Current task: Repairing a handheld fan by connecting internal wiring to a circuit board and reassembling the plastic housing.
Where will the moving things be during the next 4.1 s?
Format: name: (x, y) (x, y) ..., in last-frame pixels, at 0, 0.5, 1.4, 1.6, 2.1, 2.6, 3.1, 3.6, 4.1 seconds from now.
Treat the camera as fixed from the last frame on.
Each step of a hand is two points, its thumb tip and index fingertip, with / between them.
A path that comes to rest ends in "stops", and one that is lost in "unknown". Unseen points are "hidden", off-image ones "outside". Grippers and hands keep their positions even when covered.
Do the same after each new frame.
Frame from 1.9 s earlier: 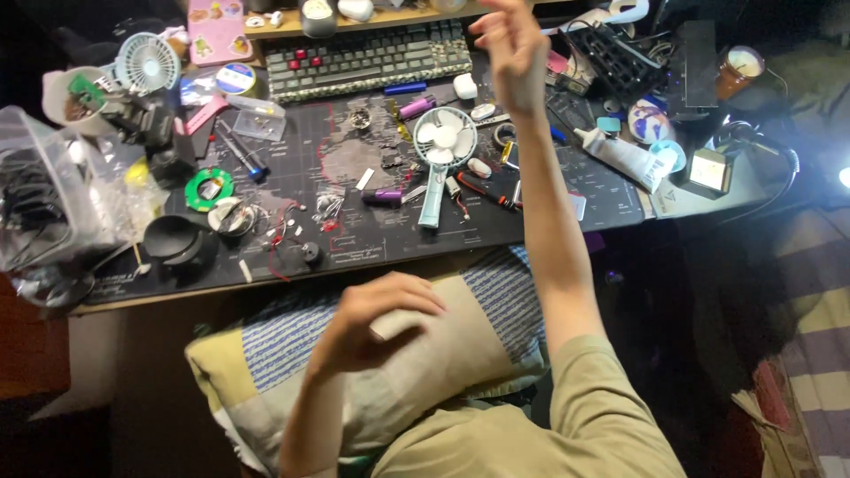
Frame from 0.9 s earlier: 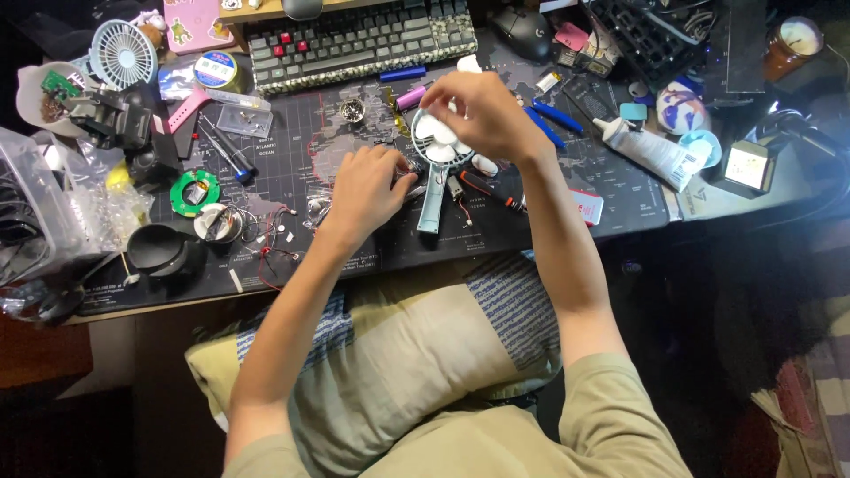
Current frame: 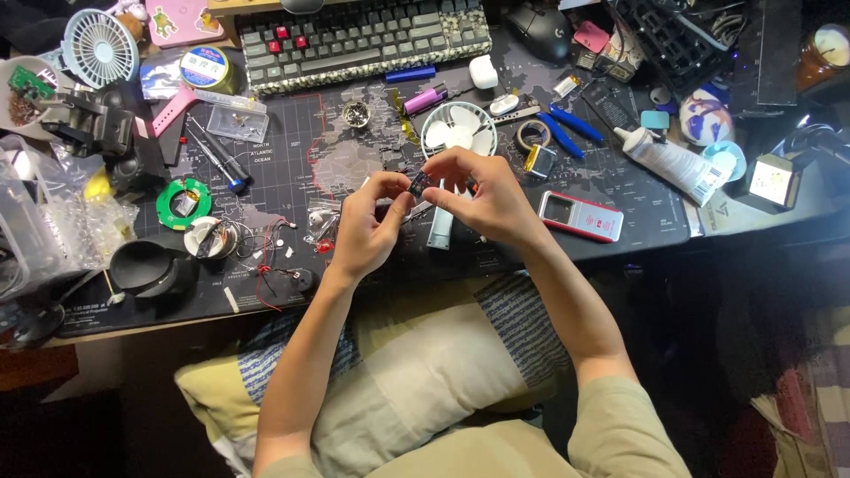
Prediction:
small blue circuit board: (418, 187) (414, 186) (426, 168) (430, 162) (442, 151) (446, 154) (443, 158) (441, 164) (438, 167)
left hand: (410, 195)/(412, 188) (408, 196)/(413, 180) (413, 184)/(430, 172) (416, 181)/(435, 172) (422, 173)/(439, 164) (430, 179)/(441, 162) (430, 182)/(436, 166) (433, 186)/(440, 170) (437, 191)/(430, 172)
right hand: (424, 196)/(421, 165) (455, 186)/(453, 173) (450, 186)/(438, 177) (444, 180)/(437, 175) (443, 173)/(440, 178) (445, 172)/(438, 176) (444, 171)/(442, 178) (439, 175)/(438, 179) (440, 177)/(434, 178)

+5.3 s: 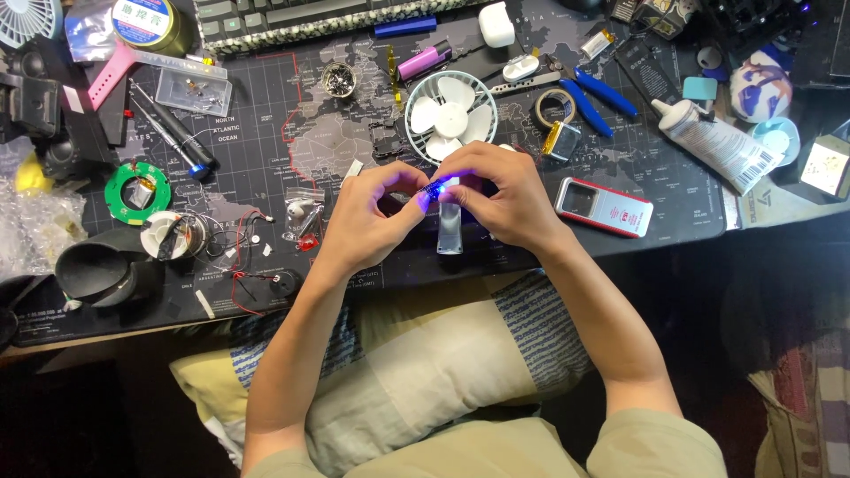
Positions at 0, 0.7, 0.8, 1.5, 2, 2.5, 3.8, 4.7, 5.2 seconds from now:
small blue circuit board: (433, 190) (447, 204) (448, 204) (450, 205) (448, 204) (446, 206) (448, 204) (438, 200) (434, 196)
left hand: (432, 196)/(431, 190) (437, 214)/(440, 196) (436, 214)/(437, 191) (437, 213)/(436, 184) (436, 214)/(436, 185) (432, 213)/(446, 185) (437, 214)/(454, 189) (423, 208)/(440, 190) (423, 200)/(444, 185)
right hand: (435, 188)/(433, 179) (472, 150)/(457, 152) (467, 163)/(450, 164) (469, 168)/(457, 171) (482, 157)/(486, 153) (493, 155)/(478, 124) (491, 156)/(480, 105) (496, 153)/(494, 148) (446, 199)/(442, 186)

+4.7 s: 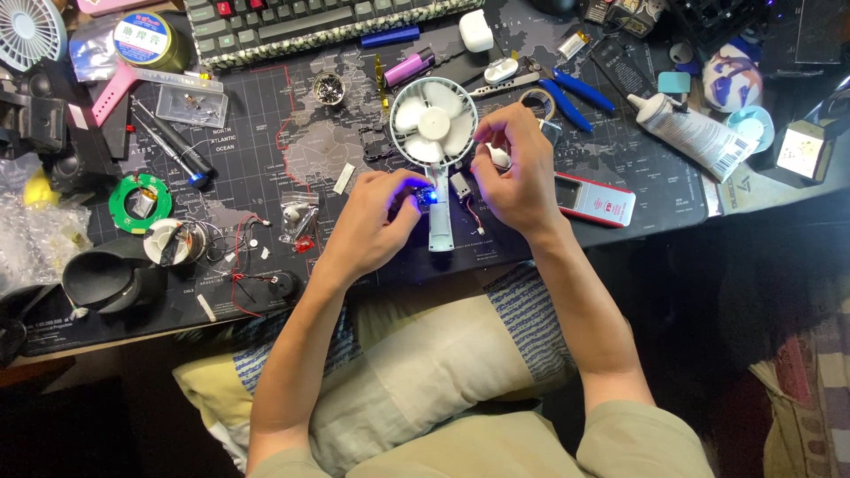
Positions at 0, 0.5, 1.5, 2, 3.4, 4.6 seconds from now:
small blue circuit board: (426, 195) (421, 190) (423, 191) (423, 194) (419, 200) (399, 176)
left hand: (413, 203)/(428, 186) (412, 194)/(430, 179) (409, 198)/(426, 179) (410, 202)/(425, 179) (408, 203)/(420, 178) (406, 186)/(411, 168)
right hand: (480, 148)/(477, 142) (433, 193)/(428, 180) (432, 191)/(424, 180) (432, 195)/(425, 185) (432, 204)/(424, 196) (408, 178)/(410, 177)

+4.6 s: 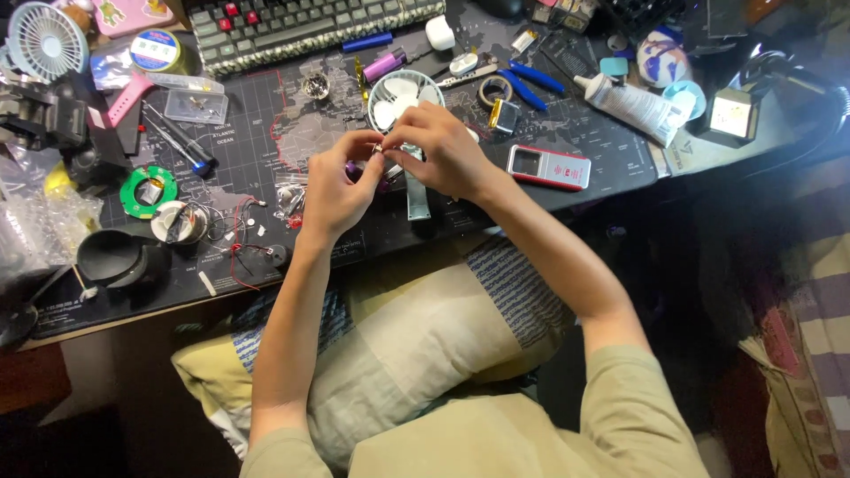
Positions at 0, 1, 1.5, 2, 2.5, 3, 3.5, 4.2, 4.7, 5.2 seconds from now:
small blue circuit board: (377, 149) (384, 152) (383, 153) (382, 150) (375, 154) (367, 157) (344, 177) stops
small motor with wire and white plug: hidden hidden hidden hidden hidden (433, 159) (414, 161) (383, 165) stops
left hand: (384, 156)/(387, 140) (386, 156)/(385, 138) (382, 160)/(385, 139) (383, 161)/(383, 140) (352, 150)/(356, 133) (367, 166)/(371, 148) (355, 187)/(346, 159) (348, 184)/(337, 161) (349, 186)/(339, 165) (355, 181)/(339, 161)
right hand: (386, 152)/(387, 150) (390, 160)/(398, 161) (393, 157)/(399, 159) (389, 157)/(399, 157) (397, 162)/(403, 163) (458, 178)/(434, 176) (405, 150)/(375, 141) (344, 169)/(334, 159) (346, 165)/(339, 156) (351, 168)/(348, 166)

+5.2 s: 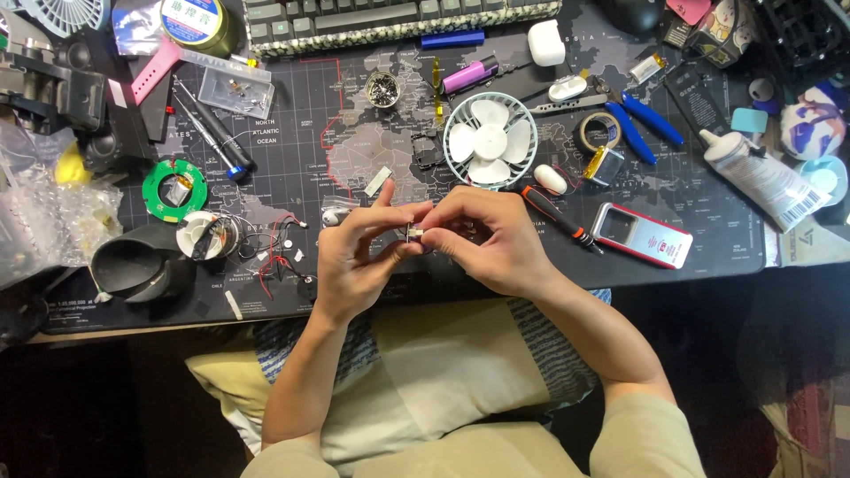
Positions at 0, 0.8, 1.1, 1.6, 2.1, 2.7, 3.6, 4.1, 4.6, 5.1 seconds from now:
small blue circuit board: (413, 232) (415, 237) (415, 235) (418, 238) (422, 248) (416, 236) (418, 235) (416, 233) (405, 239) (401, 241)
purple cylindrical battery with wires: hidden (422, 223) (420, 222) (417, 212) (418, 218) (411, 216) (419, 206) (421, 203) (414, 203) (406, 205)
small motor with wire and white plug: (470, 236) hidden hidden (474, 270) (477, 272) (476, 272) (472, 233) (466, 234) (452, 240) hidden
left hand: (425, 244)/(411, 220) (427, 242)/(411, 230) (427, 240)/(413, 232) (430, 240)/(418, 236) (428, 246)/(422, 246) (424, 237)/(419, 228) (428, 241)/(422, 235) (427, 240)/(421, 234) (415, 244)/(412, 241) (406, 240)/(404, 237)
right hand: (424, 230)/(421, 228) (421, 237)/(422, 239) (423, 237)/(425, 239) (424, 236)/(430, 240) (428, 251)/(435, 253) (418, 238)/(424, 244) (422, 231)/(428, 243) (421, 229)/(425, 241) (411, 231)/(417, 242) (406, 241)/(410, 245)

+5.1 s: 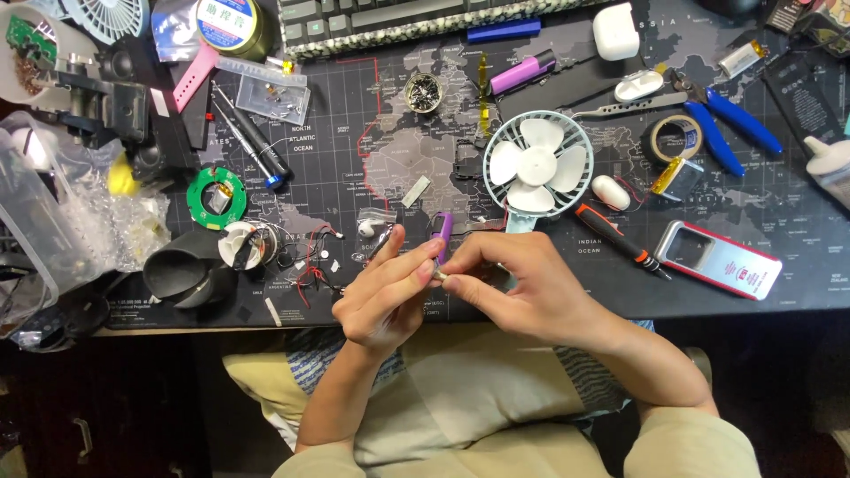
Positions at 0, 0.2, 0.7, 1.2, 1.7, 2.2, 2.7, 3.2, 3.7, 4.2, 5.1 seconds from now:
small blue circuit board: (437, 274) (437, 273) (434, 266) (433, 266) (434, 266) (435, 265) (435, 262) (433, 262) (426, 258) (430, 268) (456, 288)
purple cylindrical battery with wires: (444, 234) (443, 233) (446, 232) (447, 232) (451, 231) (449, 229) (446, 230) (440, 233) (436, 237) (441, 236) (455, 260)
left hand: (442, 272)/(441, 268) (439, 269)/(440, 266) (438, 272)/(438, 261) (437, 271)/(437, 262) (439, 268)/(439, 262) (438, 264)/(440, 259) (436, 265)/(438, 260) (429, 262)/(433, 257) (421, 261)/(425, 256) (441, 275)/(430, 249) (463, 299)/(462, 275)
right hand: (443, 275)/(446, 278) (448, 272)/(446, 274) (444, 271)/(441, 277) (442, 269)/(444, 281) (440, 268)/(448, 277) (441, 268)/(446, 278) (439, 267)/(443, 277) (437, 263)/(440, 273) (430, 261)/(431, 266) (434, 272)/(429, 259) (453, 295)/(456, 299)

